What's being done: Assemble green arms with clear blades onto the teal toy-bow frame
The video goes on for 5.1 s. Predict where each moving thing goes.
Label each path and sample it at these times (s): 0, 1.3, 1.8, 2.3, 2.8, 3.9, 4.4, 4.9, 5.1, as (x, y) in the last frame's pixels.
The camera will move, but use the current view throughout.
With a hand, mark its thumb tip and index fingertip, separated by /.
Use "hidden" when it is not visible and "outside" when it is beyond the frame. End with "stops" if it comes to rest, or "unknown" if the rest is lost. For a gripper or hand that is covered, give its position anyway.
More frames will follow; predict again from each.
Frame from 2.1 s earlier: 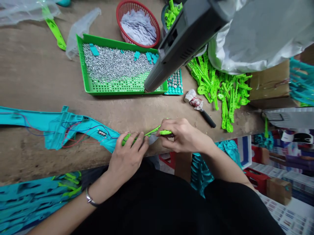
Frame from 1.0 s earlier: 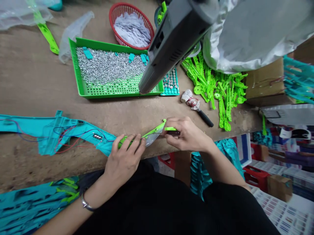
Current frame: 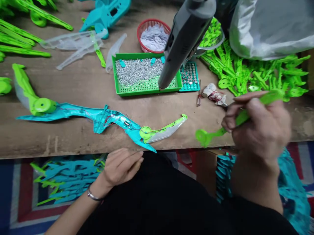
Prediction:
teal toy-bow frame with green arms: (102, 118) (102, 118) (102, 118) (102, 118) (102, 118) (102, 118) (100, 124) (89, 116) (90, 116)
green arm cover with round hub: (238, 120) (168, 128) (169, 127) (170, 126) (167, 128) (160, 132) (165, 134) (169, 112) (168, 114)
left hand: (140, 157)/(144, 155) (156, 137)/(161, 126) (158, 139)/(168, 126) (158, 140)/(168, 127) (160, 142)/(166, 127) (145, 150)/(151, 137) (143, 148)/(152, 140) (146, 128)/(151, 114) (142, 127)/(151, 116)
right hand: (249, 99)/(236, 97) (185, 117)/(184, 115) (182, 118)/(186, 116) (180, 118)/(187, 116) (171, 112)/(170, 112) (167, 103)/(169, 106) (198, 109)/(189, 112) (211, 114)/(200, 115) (208, 117)/(199, 118)

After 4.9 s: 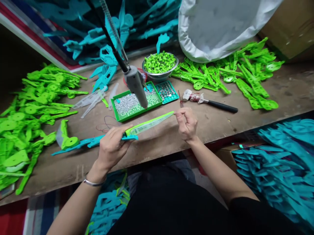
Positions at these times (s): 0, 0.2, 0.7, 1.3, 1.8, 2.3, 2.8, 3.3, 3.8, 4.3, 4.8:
teal toy-bow frame with green arms: (98, 140) (99, 140) (97, 140) (106, 139) (113, 140) stops
green arm cover with round hub: (150, 122) (149, 123) (147, 120) (154, 125) (158, 130) (158, 130) (158, 130) (153, 135) (150, 137) (150, 137) (149, 135)
small red-handled screwdriver: (181, 100) (181, 100) (181, 100) (181, 100) (181, 103) (150, 144) (129, 153) (135, 154) (137, 151) hidden hidden
left hand: (134, 137)/(134, 126) (132, 138)/(134, 128) (127, 137)/(129, 127) (140, 143)/(141, 133) (153, 151)/(144, 136) (151, 152)/(153, 146) (133, 158)/(134, 156) (131, 161)/(136, 157) (136, 155)/(140, 153) (139, 146)/(144, 146) (140, 144)/(141, 137)
right hand: (178, 113)/(175, 117) (177, 116)/(173, 119) (172, 119)/(169, 122) (167, 124)/(168, 123) (181, 108)/(179, 107) (155, 150)/(157, 148) (146, 144)/(146, 143) (142, 132)/(143, 132) (140, 133)/(143, 134) (140, 133)/(145, 135) (146, 143)/(144, 136)

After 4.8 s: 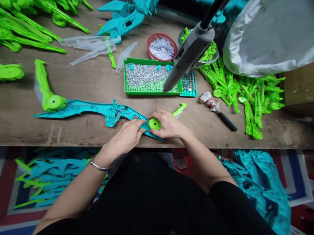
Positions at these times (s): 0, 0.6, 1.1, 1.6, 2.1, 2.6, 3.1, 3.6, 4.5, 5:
green arm cover with round hub: (158, 122) (160, 119) (202, 116) (210, 121) stops
small red-handled screwdriver: hidden hidden (141, 130) (170, 121) (189, 115) (192, 115) stops
left hand: (144, 128)/(146, 120) (144, 127)/(145, 120) (140, 132)/(143, 128) (170, 134)/(167, 132) (154, 125)/(157, 120) (154, 127)/(154, 125) (153, 127)/(154, 128) (156, 134)/(158, 129) (157, 137)/(156, 128) (156, 138)/(155, 128)
right hand: (151, 130)/(150, 120) (155, 131)/(154, 115) (191, 121)/(195, 109) (175, 136)/(167, 129) (188, 119)/(182, 117) (160, 125)/(157, 125) (161, 124)/(157, 126) (160, 124)/(158, 126) stops

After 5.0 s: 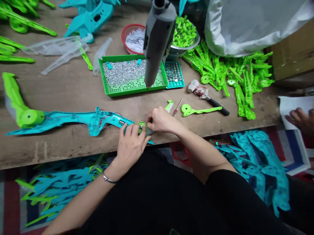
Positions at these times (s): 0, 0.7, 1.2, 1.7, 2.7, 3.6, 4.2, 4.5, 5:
green arm cover with round hub: (199, 111) (199, 111) (198, 111) (198, 112) (153, 129) (158, 119) (161, 117) stops
left hand: (148, 136)/(145, 126) (149, 137)/(147, 126) (148, 138)/(147, 127) (150, 139)/(146, 125) (146, 140)/(146, 129) (153, 130)/(151, 119) (153, 132)/(156, 119) (152, 132)/(156, 118) (154, 133)/(155, 120)
right hand: (149, 123)/(147, 124) (150, 123)/(146, 125) (202, 115)/(196, 110) (202, 115)/(194, 111) (168, 125)/(159, 120) (172, 102)/(171, 100) (171, 103)/(171, 101) (172, 103)/(172, 101) (147, 103)/(146, 104)

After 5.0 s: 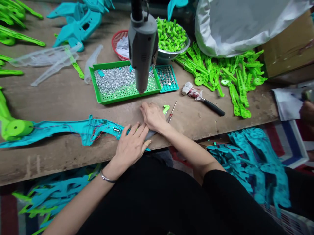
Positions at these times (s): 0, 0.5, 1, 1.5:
green arm cover with round hub: (157, 119) (153, 125) stops
left hand: (149, 139)/(150, 126) (152, 143)/(151, 122) (144, 152)/(146, 141) (139, 147)/(142, 136)
right hand: (141, 108)/(141, 109) (145, 103)/(145, 102) (142, 105)/(146, 104) (134, 86)/(143, 57)

